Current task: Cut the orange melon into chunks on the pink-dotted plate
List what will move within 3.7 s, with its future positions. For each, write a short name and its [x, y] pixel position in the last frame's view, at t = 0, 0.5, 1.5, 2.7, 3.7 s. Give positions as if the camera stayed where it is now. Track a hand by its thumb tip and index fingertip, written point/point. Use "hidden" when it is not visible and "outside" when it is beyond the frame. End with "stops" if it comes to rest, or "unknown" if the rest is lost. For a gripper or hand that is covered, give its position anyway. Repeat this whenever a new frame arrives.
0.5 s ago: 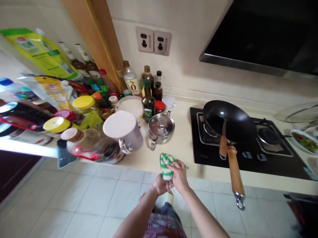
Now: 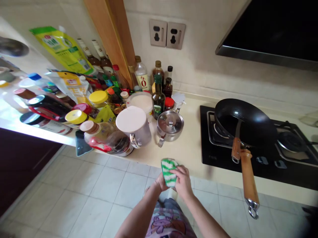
green and white striped dishcloth: [169, 171] [152, 150] hidden [135, 155] [150, 164]
left hand: [173, 170]/[178, 171] [148, 170]/[150, 170] [156, 173]/[158, 173] [111, 144]/[110, 148] [93, 134]/[93, 138]
right hand: [181, 176]/[171, 170] [159, 154]/[153, 147] unknown

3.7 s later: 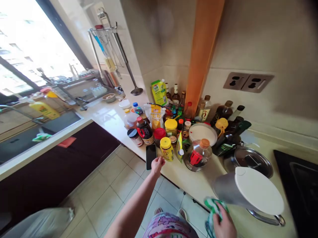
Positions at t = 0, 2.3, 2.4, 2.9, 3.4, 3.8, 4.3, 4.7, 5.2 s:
green and white striped dishcloth: [214, 212] [46, 138] [46, 139] [39, 123] [37, 121] [33, 119] [13, 133] [21, 137] [14, 136]
pale blue plate: hidden [5, 161] [5, 161] [11, 158] [16, 156] [26, 137] [22, 137] [19, 136] [21, 132]
left hand: [164, 156]/[163, 159] outside [3, 145]/[6, 144] unknown
right hand: [216, 214]/[216, 205] [42, 143]/[43, 142] [42, 143]/[44, 142] [35, 121]/[44, 121] [35, 118]/[39, 119] [31, 117]/[37, 118] [8, 137]/[6, 134] [15, 140]/[16, 142] unknown

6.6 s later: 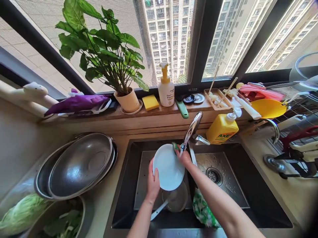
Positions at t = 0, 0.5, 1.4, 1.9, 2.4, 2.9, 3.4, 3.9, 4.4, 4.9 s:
green and white striped dishcloth: [176, 147] [171, 145] [176, 149] [169, 155] [168, 170] [177, 145] [193, 157] [184, 165] [191, 159] [191, 159]
green and white striped dishcloth: [203, 210] [203, 210] [203, 210] [203, 210] [203, 210] [203, 210] [203, 210] [203, 210] [203, 210] [186, 167]
pale blue plate: [168, 167] [174, 169] [166, 162] [171, 163] [169, 159] [168, 165] [180, 158] [174, 167] [177, 162] [179, 165]
left hand: [157, 168]/[154, 160] [163, 170]/[164, 169] [161, 167]/[157, 161] [158, 164]/[159, 160] [154, 162]/[159, 160] [156, 168]/[153, 162] [180, 162]/[174, 155] [173, 162]/[174, 162] [179, 165]/[177, 161] [183, 161]/[182, 159]
right hand: [177, 149]/[175, 145] [177, 150]/[171, 146] [172, 157]/[171, 149] [162, 166]/[157, 160] [166, 182]/[160, 174] [176, 148]/[176, 145] [190, 153]/[189, 152] [181, 157]/[183, 161] [203, 183]/[209, 191] [194, 155]/[193, 153]

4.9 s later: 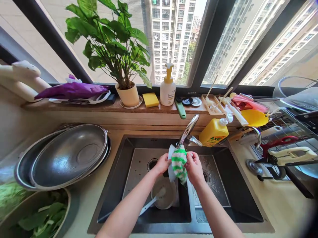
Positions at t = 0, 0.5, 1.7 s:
green and white striped dishcloth: [179, 164] [162, 147] [177, 158]
pale blue plate: [171, 163] [168, 167] [166, 173]
left hand: [176, 160]/[175, 158] [170, 161]/[169, 156] [155, 165]/[161, 166]
right hand: [187, 153]/[186, 152] [165, 149]/[164, 142] [167, 148]/[165, 148]

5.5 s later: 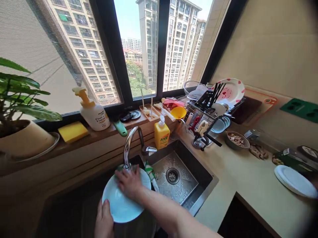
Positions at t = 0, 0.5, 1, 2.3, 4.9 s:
green and white striped dishcloth: [122, 172] [125, 173] [122, 171] [139, 187] [129, 200]
pale blue plate: [126, 195] [131, 187] [125, 209] [126, 191] hidden
left hand: [107, 194]/[105, 191] [113, 194]/[110, 186] [125, 189]/[128, 188] [133, 195]/[136, 192] unknown
right hand: [122, 185]/[119, 173] [122, 187]/[116, 174] [131, 196]/[118, 185] [138, 182]/[136, 177] [134, 224]/[132, 217]

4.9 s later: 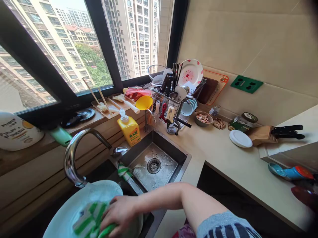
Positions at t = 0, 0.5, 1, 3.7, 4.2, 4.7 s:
green and white striped dishcloth: [93, 219] [120, 180] [147, 196] hidden [143, 195] [143, 195]
right hand: outside/[100, 235] [103, 188]/[103, 184] [139, 193]/[140, 188] [201, 66]/[200, 72] unknown

